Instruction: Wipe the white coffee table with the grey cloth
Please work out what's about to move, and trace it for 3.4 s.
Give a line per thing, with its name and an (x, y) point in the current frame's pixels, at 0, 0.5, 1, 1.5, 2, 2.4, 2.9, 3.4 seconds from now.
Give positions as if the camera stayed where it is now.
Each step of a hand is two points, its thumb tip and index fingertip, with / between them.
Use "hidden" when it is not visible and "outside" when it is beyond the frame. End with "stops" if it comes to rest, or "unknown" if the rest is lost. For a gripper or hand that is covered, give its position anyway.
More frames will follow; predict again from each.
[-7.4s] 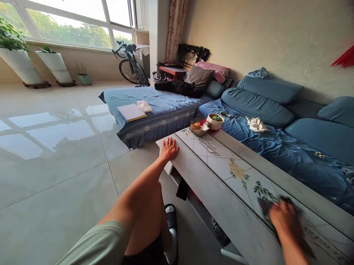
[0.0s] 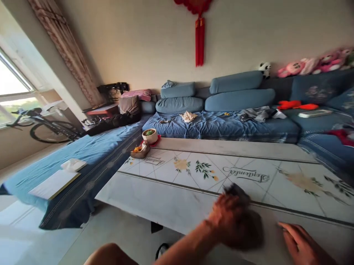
dark grey cloth: (242, 213) (161, 166) (207, 218) (252, 227) (184, 205) (238, 226) (240, 220) (159, 195)
left hand: (246, 223)/(247, 207) (165, 165)/(163, 161) (205, 221)/(210, 208) (253, 230)/(251, 212) (183, 208)/(184, 200) (237, 235)/(235, 223) (249, 229)/(241, 219) (163, 198)/(161, 196)

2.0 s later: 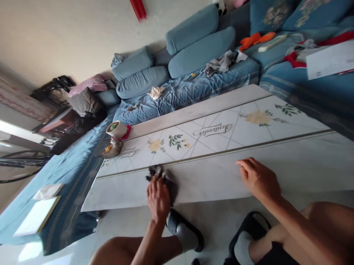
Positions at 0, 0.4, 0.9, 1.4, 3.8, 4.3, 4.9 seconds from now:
dark grey cloth: (163, 183) (209, 178) (210, 172) (138, 184) (136, 131) (173, 118) (187, 184)
left hand: (162, 186)/(162, 178) (209, 185)/(207, 177) (217, 177)/(210, 171) (143, 185)/(142, 183) (140, 128)/(138, 127) (177, 114)/(175, 112) (197, 196)/(198, 177)

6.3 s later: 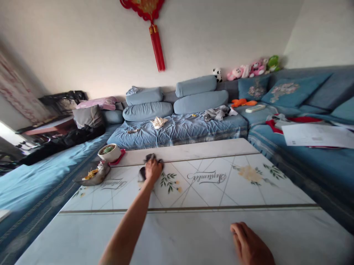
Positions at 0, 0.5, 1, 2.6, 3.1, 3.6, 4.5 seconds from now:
dark grey cloth: (150, 166) (181, 236) (187, 169) (46, 231) (67, 206) (71, 229) (102, 230)
left hand: (159, 164)/(157, 160) (188, 257)/(197, 231) (197, 172)/(195, 164) (60, 219)/(60, 213) (74, 201)/(75, 194) (84, 222)/(86, 213) (118, 221)/(116, 211)

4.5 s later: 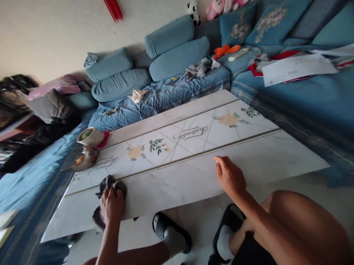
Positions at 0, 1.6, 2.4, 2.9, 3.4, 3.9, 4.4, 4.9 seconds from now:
dark grey cloth: (109, 197) (207, 114) hidden hidden (114, 161) (242, 151) (145, 177) (225, 148)
left hand: (120, 187)/(117, 182) (119, 160)/(115, 155) (117, 161)/(113, 156) (117, 161)/(114, 155) (105, 161)/(101, 156) (117, 161)/(114, 156) stops
right hand: (219, 162)/(214, 158) (195, 111)/(208, 115) unknown

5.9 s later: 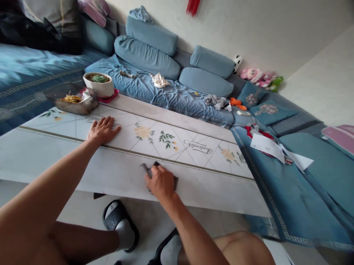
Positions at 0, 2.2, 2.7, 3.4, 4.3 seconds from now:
dark grey cloth: (159, 176) (212, 142) (135, 104) (107, 127) (51, 175)
left hand: (121, 126)/(114, 119) (23, 136)/(16, 134) (25, 139)/(23, 141) (16, 138)/(23, 141) outside
right hand: (151, 173)/(156, 172) (207, 139)/(210, 141) (126, 102)/(128, 98) (97, 131)/(96, 125) (28, 191)/(28, 189)

